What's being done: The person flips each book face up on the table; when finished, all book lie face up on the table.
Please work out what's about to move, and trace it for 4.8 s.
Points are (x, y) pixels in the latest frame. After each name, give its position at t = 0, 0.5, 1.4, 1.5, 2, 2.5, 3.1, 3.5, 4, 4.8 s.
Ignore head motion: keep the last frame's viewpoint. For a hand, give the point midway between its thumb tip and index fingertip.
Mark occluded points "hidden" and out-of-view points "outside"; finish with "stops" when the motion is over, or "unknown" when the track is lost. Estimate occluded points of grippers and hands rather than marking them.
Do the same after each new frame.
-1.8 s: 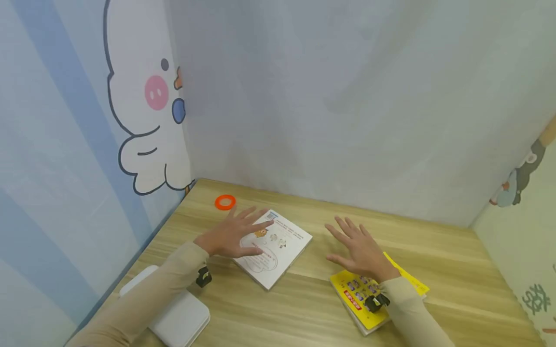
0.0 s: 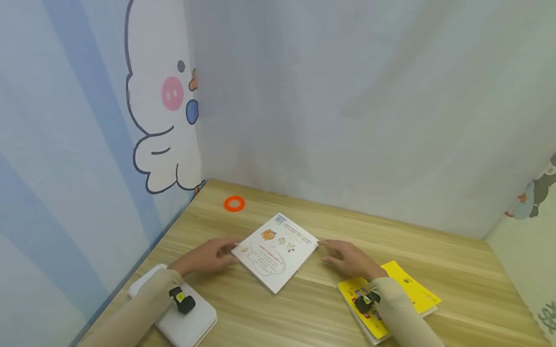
right hand: (315, 246) (312, 247) (308, 245) (307, 244) stops

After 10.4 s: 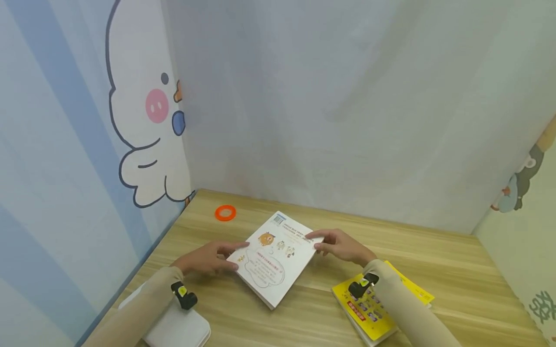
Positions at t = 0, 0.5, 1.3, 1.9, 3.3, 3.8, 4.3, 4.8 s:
left hand: (243, 250) (246, 251) (243, 254) (243, 256) (244, 264) (244, 267) stops
right hand: (305, 238) (309, 234) (307, 227) (306, 224) (301, 216) (300, 214) (301, 211) (302, 209)

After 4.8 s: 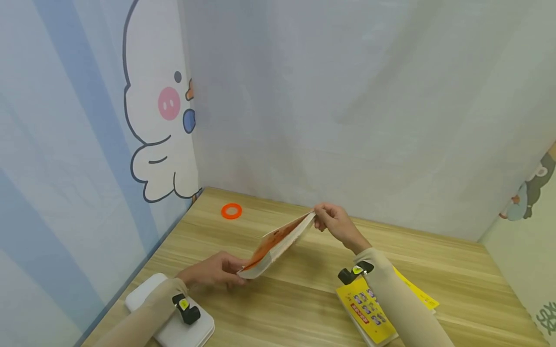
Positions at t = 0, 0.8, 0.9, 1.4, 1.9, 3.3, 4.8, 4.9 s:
left hand: (249, 269) (243, 269) (243, 268) (242, 258) (237, 239) (236, 232) (238, 227) (239, 227)
right hand: (308, 210) (313, 214) (313, 214) (314, 217) (313, 223) (308, 234) (300, 257) (301, 260)

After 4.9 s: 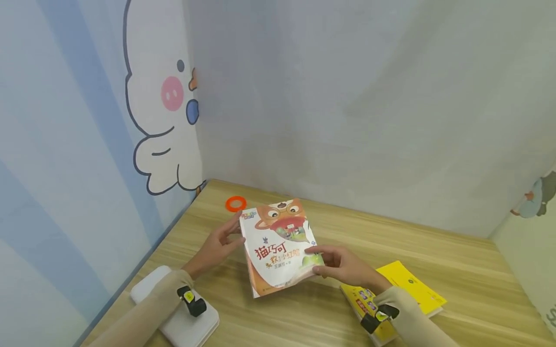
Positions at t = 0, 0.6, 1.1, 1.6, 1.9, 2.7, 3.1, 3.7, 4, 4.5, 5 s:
white picture book: (280, 247) (277, 247) (276, 251) (272, 253) (270, 254) (271, 254) (271, 251) stops
left hand: (243, 221) (249, 214) (251, 216) (253, 223) (253, 226) (244, 257) (246, 254) unknown
right hand: (306, 256) (296, 265) (291, 268) (285, 272) (282, 275) (285, 278) (285, 274) (284, 271) (284, 271) (288, 276) (350, 264)

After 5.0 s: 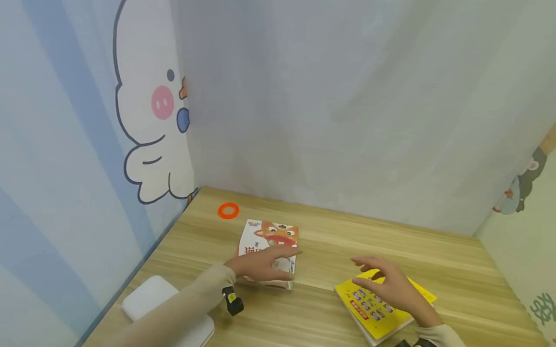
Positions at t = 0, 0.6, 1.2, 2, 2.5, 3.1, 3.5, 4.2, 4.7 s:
left hand: (294, 259) (340, 278) (335, 286) (339, 281) (342, 284) (346, 287) (348, 291) (346, 286) (344, 288)
right hand: (344, 264) (406, 286) (403, 298) (402, 301) (401, 302) (402, 303) (404, 304) (404, 302) (407, 299)

